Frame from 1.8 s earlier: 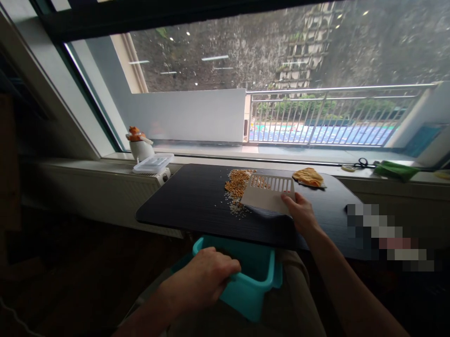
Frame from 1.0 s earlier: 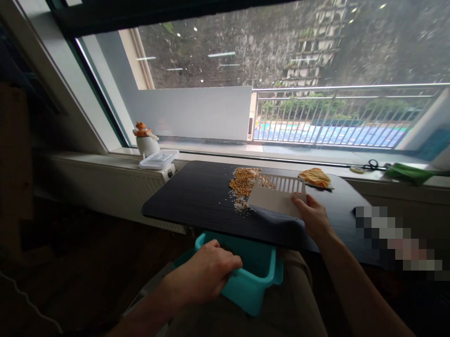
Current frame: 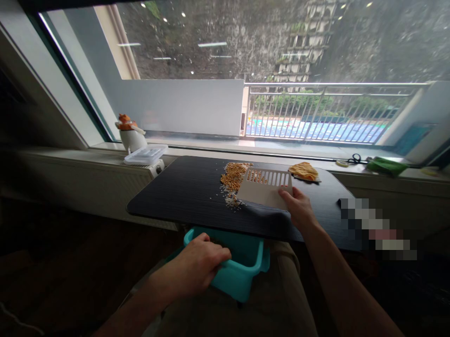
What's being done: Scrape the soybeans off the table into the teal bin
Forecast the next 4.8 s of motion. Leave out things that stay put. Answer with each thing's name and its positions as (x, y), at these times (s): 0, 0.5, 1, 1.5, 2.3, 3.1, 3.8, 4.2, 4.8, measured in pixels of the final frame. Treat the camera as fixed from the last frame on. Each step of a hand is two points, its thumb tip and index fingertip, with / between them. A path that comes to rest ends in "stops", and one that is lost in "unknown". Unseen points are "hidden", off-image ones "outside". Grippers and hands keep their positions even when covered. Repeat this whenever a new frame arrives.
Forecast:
white slotted plastic scraper: (265, 188) (266, 191) (266, 193) (264, 192) (246, 201) (262, 187) (252, 191) (235, 195) (263, 184)
teal plastic bin: (227, 261) (227, 261) (226, 261) (226, 261) (215, 259) (216, 258) (213, 258) (203, 255) (209, 259)
left hand: (217, 267)/(219, 273) (216, 267)/(219, 273) (216, 266)/(218, 273) (217, 265)/(218, 272) (208, 263)/(207, 272) (206, 263)/(207, 271) (204, 261)/(206, 270) (192, 261)/(196, 268) (199, 264)/(200, 272)
right hand: (278, 189)/(279, 187) (280, 192)/(281, 189) (280, 194)/(280, 191) (277, 194)/(279, 191) (263, 200)/(262, 196) (275, 188)/(276, 185) (266, 193)/(266, 189) (249, 195)/(250, 192) (274, 185)/(277, 182)

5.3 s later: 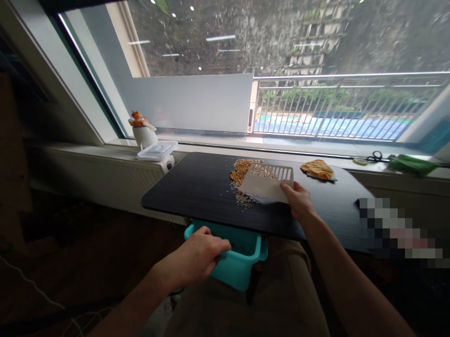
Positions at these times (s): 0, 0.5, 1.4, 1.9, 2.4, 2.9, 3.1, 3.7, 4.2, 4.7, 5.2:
white slotted plastic scraper: (267, 182) (269, 183) (271, 185) (267, 187) (266, 188) (267, 187) (266, 186) (261, 198) (280, 182) (274, 184) (268, 185)
right hand: (280, 183)/(281, 182) (282, 185)/(284, 183) (284, 187)/(284, 184) (281, 188)/(281, 185) (281, 190)/(281, 186) (281, 189)/(282, 186) (279, 188)/(279, 185) (279, 196)/(277, 191) (292, 184)/(294, 182) (287, 185)/(289, 183) (282, 186)/(282, 183)

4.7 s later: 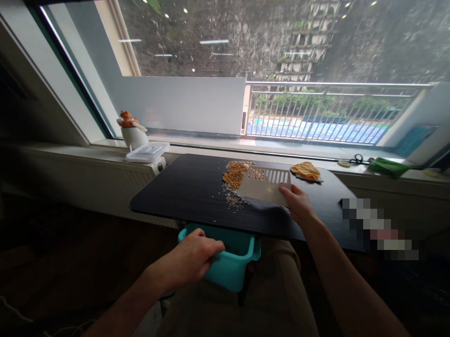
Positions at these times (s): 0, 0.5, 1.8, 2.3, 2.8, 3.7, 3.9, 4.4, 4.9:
white slotted plastic scraper: (265, 185) (259, 186) (245, 209) (272, 196) (279, 186) (310, 214) (301, 225) (283, 210) (371, 226)
teal plastic bin: (220, 255) (220, 255) (220, 256) (218, 254) (230, 255) (252, 262) (250, 261) (248, 261) (286, 270)
left hand: (209, 258)/(214, 265) (209, 258)/(214, 263) (211, 259)/(215, 264) (210, 258)/(215, 265) (221, 255)/(226, 262) (244, 261)/(247, 267) (241, 261)/(245, 268) (239, 263)/(243, 269) (276, 268)/(281, 274)
right hand: (278, 186)/(279, 184) (273, 187)/(273, 185) (260, 212)/(259, 208) (280, 207)/(281, 205) (289, 194)/(288, 193) (325, 229)/(324, 226) (323, 236)/(320, 230) (303, 218)/(300, 213) (392, 242)/(394, 239)

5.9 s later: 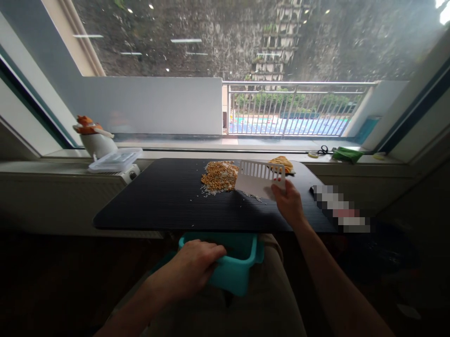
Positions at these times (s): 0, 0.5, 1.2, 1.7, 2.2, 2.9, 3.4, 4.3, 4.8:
white slotted plastic scraper: (260, 180) (257, 184) (265, 201) (206, 207) (256, 179) (255, 182) (256, 201) (219, 206) (265, 185)
teal plastic bin: (221, 260) (220, 259) (220, 263) (170, 263) (201, 264) (207, 263) (211, 264) (192, 263) (198, 263)
left hand: (212, 267)/(220, 269) (210, 265)/(215, 268) (209, 264)/(212, 269) (158, 277)/(168, 279) (191, 271)/(196, 278) (198, 268)/(203, 275) (201, 268)/(204, 275) (183, 269)/(186, 275) (189, 268)/(192, 273)
right hand: (271, 183)/(273, 181) (270, 188)/(271, 185) (280, 209)/(281, 205) (224, 210)/(223, 205) (267, 183)/(269, 181) (267, 187)/(268, 183) (270, 209)/(272, 206) (235, 215)/(236, 211) (273, 195)/(276, 194)

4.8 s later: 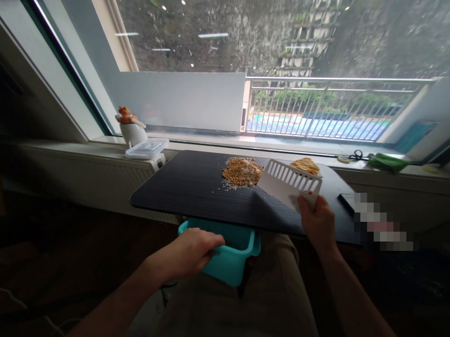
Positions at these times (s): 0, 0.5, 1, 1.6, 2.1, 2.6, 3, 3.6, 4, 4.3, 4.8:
white slotted plastic scraper: (290, 184) (282, 179) (282, 182) (265, 194) (268, 195) (292, 189) (290, 190) (291, 190) (286, 183) (283, 185) (288, 183)
teal plastic bin: (219, 250) (225, 250) (231, 251) (228, 250) (224, 250) (232, 254) (242, 252) (243, 255) (238, 253) stops
left hand: (211, 253)/(214, 258) (216, 254)/(219, 256) (223, 253)/(226, 258) (218, 252)/(222, 255) (214, 251)/(219, 257) (224, 255)/(227, 261) (237, 256)/(243, 261) (233, 258)/(240, 262) (227, 256)/(235, 259) stops
right hand: (300, 195)/(301, 195) (291, 188)/(294, 186) (293, 191)/(295, 188) (281, 203)/(280, 201) (284, 203)/(282, 200) (305, 198)/(306, 197) (306, 199)/(303, 198) (305, 199)/(304, 197) (298, 191)/(298, 189) (296, 191)/(296, 190) (301, 191)/(301, 189)

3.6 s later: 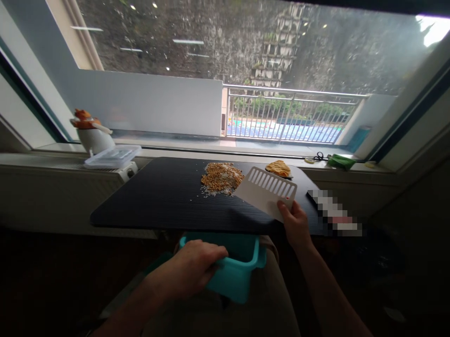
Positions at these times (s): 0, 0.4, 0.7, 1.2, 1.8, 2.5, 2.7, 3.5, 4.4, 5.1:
white slotted plastic scraper: (266, 192) (261, 186) (259, 188) (264, 186) (251, 204) (267, 189) (259, 183) (251, 194) (235, 179) (238, 179)
teal plastic bin: (223, 264) (218, 262) (217, 262) (217, 262) (213, 263) (217, 264) (215, 264) (217, 264) (208, 263) (208, 263)
left hand: (213, 269)/(219, 271) (206, 268)/(215, 269) (206, 267)/(214, 268) (207, 265)/(213, 267) (204, 264)/(210, 266) (206, 264)/(211, 267) (203, 265)/(209, 267) (204, 266)/(209, 266) (196, 264)/(204, 264) (194, 263)/(200, 263)
right hand: (278, 200)/(278, 198) (272, 192)/(272, 190) (271, 192)/(271, 191) (274, 192)/(274, 190) (267, 209)/(265, 205) (278, 198)/(278, 195) (270, 187)/(271, 185) (265, 197)/(263, 193) (246, 182)/(246, 181) (249, 183)/(248, 181)

